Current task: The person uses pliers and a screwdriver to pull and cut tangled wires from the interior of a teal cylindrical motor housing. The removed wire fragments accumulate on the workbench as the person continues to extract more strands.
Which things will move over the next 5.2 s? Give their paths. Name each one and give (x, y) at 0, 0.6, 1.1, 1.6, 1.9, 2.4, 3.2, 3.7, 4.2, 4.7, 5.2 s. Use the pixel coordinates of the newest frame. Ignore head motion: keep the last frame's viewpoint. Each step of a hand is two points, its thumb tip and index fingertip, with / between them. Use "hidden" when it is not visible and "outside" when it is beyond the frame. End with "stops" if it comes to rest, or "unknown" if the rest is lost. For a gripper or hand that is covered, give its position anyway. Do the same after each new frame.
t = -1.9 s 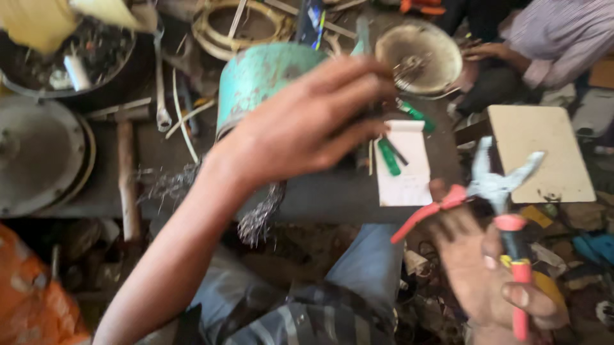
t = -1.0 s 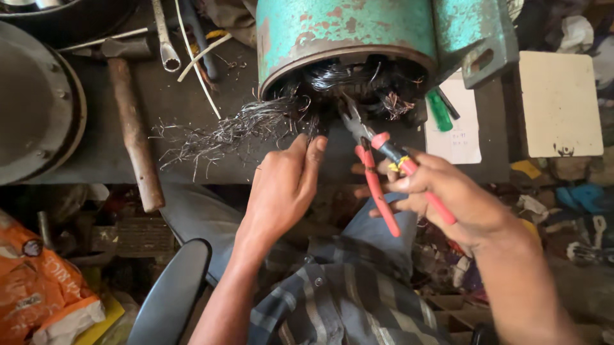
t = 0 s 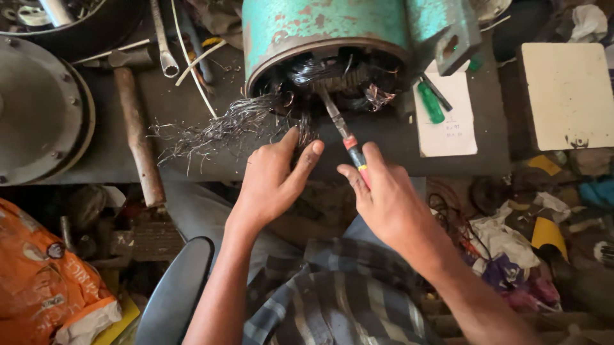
red-handled pliers: (349, 142) (356, 144) (357, 136) (370, 140) (370, 141) (358, 141) (345, 135) (360, 144) (358, 133) (343, 131) (355, 140)
right hand: (345, 170)/(360, 161) (380, 149)/(354, 164) (367, 144)/(349, 152) (378, 152)/(370, 165) (392, 164)/(386, 163) (387, 136)/(366, 153) (348, 153)/(343, 152) (377, 150)/(351, 150) (378, 132)/(366, 153) (345, 158)/(357, 156) (363, 143)/(341, 141)

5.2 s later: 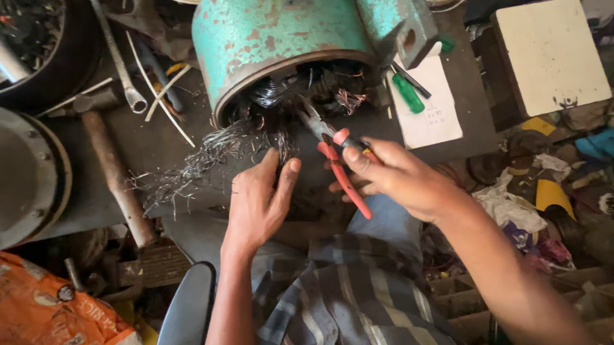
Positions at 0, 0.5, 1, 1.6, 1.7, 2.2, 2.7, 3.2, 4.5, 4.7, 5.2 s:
red-handled pliers: (337, 146) (323, 132) (333, 143) (320, 135) (323, 134) (344, 150) (328, 118) (301, 118) (346, 164) (360, 180) (322, 143)
thick dark wire bundle: (284, 147) (282, 145) (283, 145) (283, 149) (285, 148) (282, 145) (280, 147) (274, 154) (277, 153) (279, 155) (271, 156)
left hand: (296, 160)/(274, 177) (295, 161)/(273, 178) (296, 161)/(273, 177) (296, 161)/(273, 177) (296, 161)/(276, 177) (293, 161)/(272, 178) (292, 161)/(274, 175) (285, 169)/(271, 180) (286, 171)/(271, 183) (285, 173)/(272, 184) (280, 173)/(266, 186)
right hand: (344, 149)/(323, 147) (323, 154)/(327, 144) (347, 147)/(324, 144) (328, 161)/(331, 144) (321, 159)/(327, 136) (349, 163)/(337, 162) (332, 149)/(361, 162) (301, 148)/(339, 148) (366, 210)/(341, 158) (383, 246)/(362, 174) (334, 186)/(338, 159)

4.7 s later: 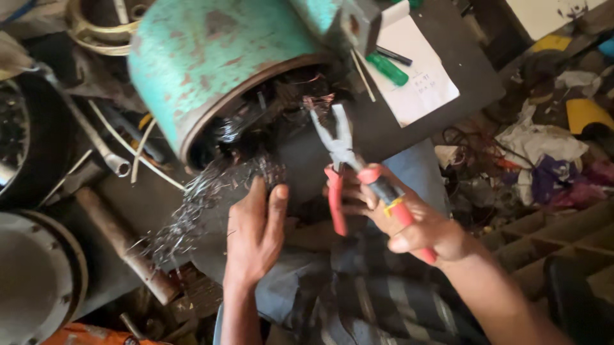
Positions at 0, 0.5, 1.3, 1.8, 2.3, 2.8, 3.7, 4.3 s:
red-handled pliers: (357, 179) (310, 148) (295, 122) (301, 130) (306, 138) (296, 135) (312, 127) (346, 125)
thick dark wire bundle: (270, 171) (262, 174) (264, 173) (266, 170) (264, 172) (263, 171) (267, 165) (285, 163)
left hand: (280, 188)/(270, 202) (274, 189)/(265, 205) (275, 189)/(266, 201) (278, 186)/(269, 199) (277, 188)/(268, 199) (277, 186)/(267, 200) (279, 182)/(265, 196) (316, 181)/(263, 139)
right hand: (397, 244)/(358, 173) (332, 190)/(332, 159) (312, 139)/(329, 133) (347, 154)/(314, 124) (336, 157)/(326, 142) (300, 168)/(288, 121) (341, 152)/(309, 131) (376, 149)/(350, 127)

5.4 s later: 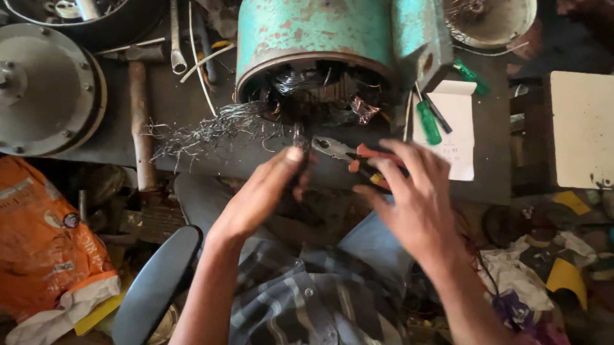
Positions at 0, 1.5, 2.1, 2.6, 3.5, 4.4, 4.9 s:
thick dark wire bundle: (298, 158) (345, 170) (339, 158) (323, 158) (323, 170) (323, 166) (310, 168)
left hand: (300, 154)/(305, 170) (309, 142)/(329, 160) (322, 141)/(331, 159) (311, 140)/(325, 157) (314, 142)/(324, 169) (312, 149)/(330, 164) (302, 143)/(326, 158)
right hand: (359, 191)/(370, 160) (327, 164)/(332, 149) (322, 175)/(312, 158) (316, 170)/(345, 155) (325, 206)/(333, 185) (352, 174)/(326, 178) (300, 186)/(329, 171)

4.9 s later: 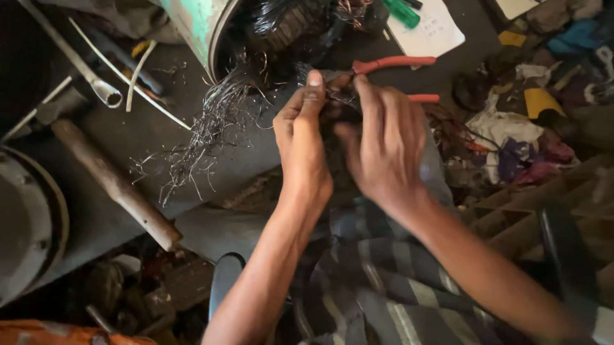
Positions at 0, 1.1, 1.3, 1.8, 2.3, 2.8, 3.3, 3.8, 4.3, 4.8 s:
thick dark wire bundle: (339, 97) (339, 108) (330, 118) (329, 123) (301, 91) (303, 87) (301, 91) (301, 88) (297, 91) (304, 89)
thin bunch of wire strands: hidden hidden hidden hidden hidden hidden hidden (319, 65) (303, 70) (322, 74)
left hand: (315, 77)/(344, 81) (310, 84)/(339, 90) (305, 86)/(331, 96) (304, 94)/(324, 112) (299, 98)/(313, 113) (299, 100)/(314, 109) (298, 103)/(312, 118) (300, 104)/(315, 112) (290, 103)/(307, 118) (295, 100)/(312, 117)
right hand: (340, 120)/(365, 83) (349, 120)/(363, 124) (357, 124)/(354, 160) (386, 90)/(367, 91) (340, 60)/(311, 41) (319, 86)/(320, 67) (317, 85)/(332, 84) (364, 70)/(359, 62) (316, 91)/(326, 98) (339, 113)/(356, 127)

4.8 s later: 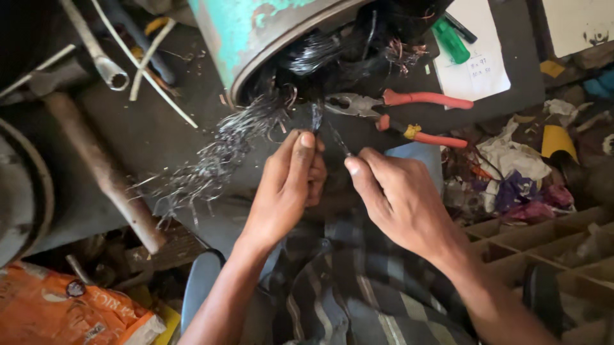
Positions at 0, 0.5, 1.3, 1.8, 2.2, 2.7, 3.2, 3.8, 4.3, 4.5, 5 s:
red-handled pliers: (395, 112) (395, 112) (408, 131) (389, 135) (409, 113) (418, 100) (370, 118) (373, 111) (371, 112) (384, 113) (378, 90)
thick dark wire bundle: (317, 125) (310, 123) (302, 123) (298, 130) (310, 130) (311, 135) (307, 132) (307, 134) (308, 127) stops
thin bunch of wire strands: (341, 142) (355, 163) stops
left hand: (305, 138)/(320, 155) (302, 138)/(317, 152) (290, 131)/(309, 136) (285, 136)/(301, 132) (297, 139)/(313, 135) (298, 139)/(318, 138) (299, 134)/(317, 134) (300, 137)/(318, 135) (301, 136)/(318, 136) (299, 136)/(316, 135) (303, 137)/(321, 136)
right hand: (350, 162)/(365, 177) (433, 151)/(427, 127) (427, 175)/(406, 148) (424, 176)/(406, 145) (444, 157)/(429, 140) (455, 122)/(416, 99) (388, 151)/(392, 128) (390, 152)/(388, 131) (393, 146)/(384, 116) (397, 143)/(379, 121) (406, 129)/(422, 105)

